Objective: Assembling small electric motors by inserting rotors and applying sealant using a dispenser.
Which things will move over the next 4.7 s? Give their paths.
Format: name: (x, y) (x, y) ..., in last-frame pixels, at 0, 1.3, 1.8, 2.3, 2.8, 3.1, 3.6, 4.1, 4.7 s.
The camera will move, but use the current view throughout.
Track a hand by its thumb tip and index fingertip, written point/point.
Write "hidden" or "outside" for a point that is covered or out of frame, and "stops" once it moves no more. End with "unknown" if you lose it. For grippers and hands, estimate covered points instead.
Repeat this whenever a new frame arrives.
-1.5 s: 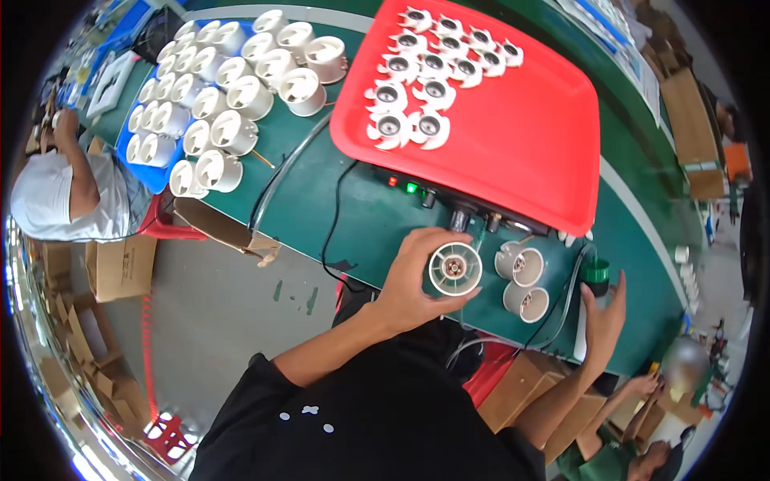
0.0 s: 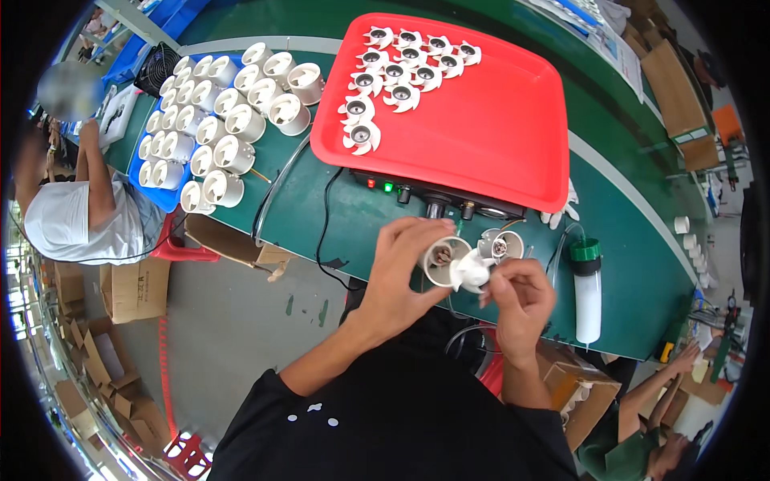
white cylindrical motor housing: (446, 261) (469, 288) (463, 303) (459, 332) (452, 351) (440, 337) (426, 281) (141, 160) hidden
white fan rotor: (469, 272) (451, 291) (463, 302) (467, 325) (460, 337) (448, 322) (433, 273) (165, 153) hidden
left hand: (446, 283)/(450, 232) (447, 304)/(465, 262) (458, 320)/(475, 268) (453, 349)/(479, 304) (443, 356)/(470, 322) (437, 342)/(456, 303) (437, 301)/(436, 243) (186, 151)/(154, 143) (138, 134)/(128, 131)
right hand: (487, 279)/(492, 273) (474, 285)/(476, 284) (472, 305)/(482, 294) (481, 348)/(483, 336) (464, 366)/(473, 375) (480, 380)/(486, 391) (559, 315)/(542, 339) (555, 299)/(545, 319) (546, 300)/(539, 317)

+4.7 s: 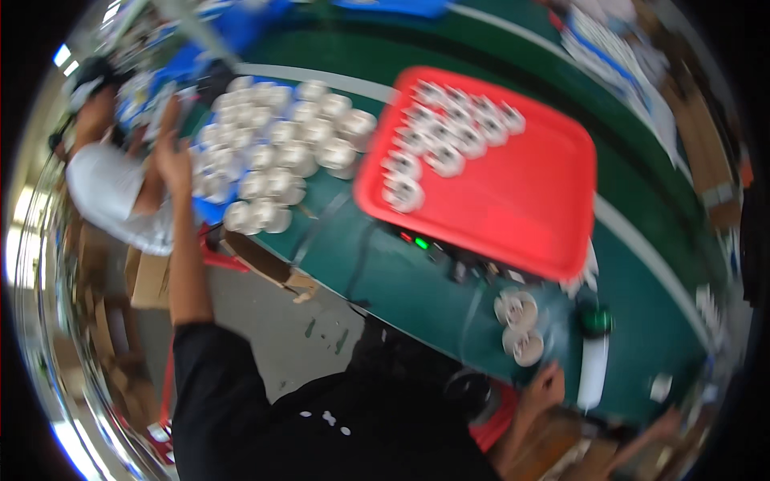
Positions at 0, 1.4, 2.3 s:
white cylindrical motor housing: (516, 309) (456, 328) (463, 326)
white fan rotor: (468, 141) (468, 141) (498, 217)
left hand: (189, 136)/(179, 130) (459, 347)/(457, 316) (462, 347)/(464, 300)
right hand: (554, 362)/(545, 377) (579, 303)/(558, 314) (518, 253)/(514, 239)

